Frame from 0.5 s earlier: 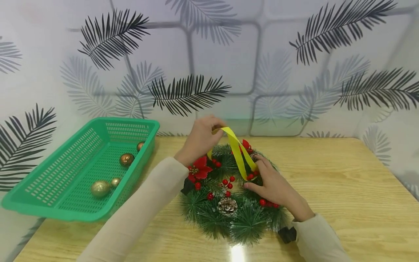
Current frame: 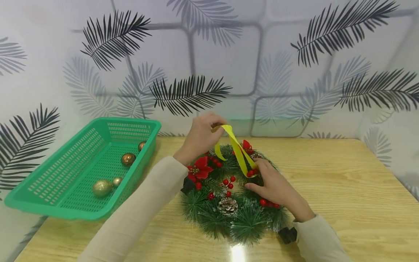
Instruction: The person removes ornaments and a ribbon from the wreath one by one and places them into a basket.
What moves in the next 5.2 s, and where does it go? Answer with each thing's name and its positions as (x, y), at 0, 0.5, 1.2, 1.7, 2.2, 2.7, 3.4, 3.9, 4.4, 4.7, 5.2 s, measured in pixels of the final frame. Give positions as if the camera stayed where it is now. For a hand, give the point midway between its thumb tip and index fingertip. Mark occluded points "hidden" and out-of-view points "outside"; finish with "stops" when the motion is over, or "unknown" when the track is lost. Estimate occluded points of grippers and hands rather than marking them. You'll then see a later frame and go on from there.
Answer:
yellow satin ribbon: (236, 147) (236, 153) (242, 162) (247, 169) (249, 195) (249, 173) (258, 190) (253, 189) (255, 204) (261, 205) (261, 210)
left hand: (226, 127) (227, 135) (234, 151) (244, 163) (254, 193) (251, 169) (272, 155) (259, 140) (261, 183) (261, 195) (260, 206)
right hand: (247, 170) (248, 175) (247, 171) (246, 172) (247, 174) (245, 174) (244, 180) (245, 172) (245, 180) (250, 169) (249, 172)

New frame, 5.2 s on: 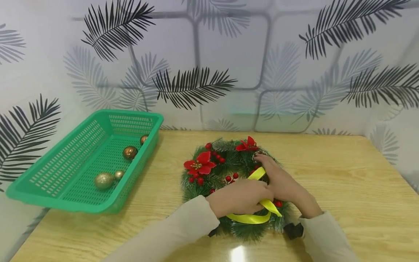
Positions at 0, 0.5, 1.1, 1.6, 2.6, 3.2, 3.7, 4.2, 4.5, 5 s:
yellow satin ribbon: (263, 205) (259, 211) (259, 222) (221, 183) (191, 152) (172, 141) (142, 126) (124, 121) (118, 124) (120, 136)
left hand: (263, 201) (260, 211) (260, 232) (221, 172) (188, 134) (164, 120) (142, 109) (122, 104) (116, 108) (118, 122)

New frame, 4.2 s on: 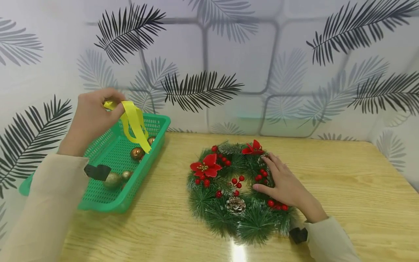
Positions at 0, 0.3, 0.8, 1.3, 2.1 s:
yellow satin ribbon: (134, 122) (128, 125) (128, 137) (133, 145) (135, 156)
left hand: (133, 106) (127, 109) (128, 123) (133, 137) unknown

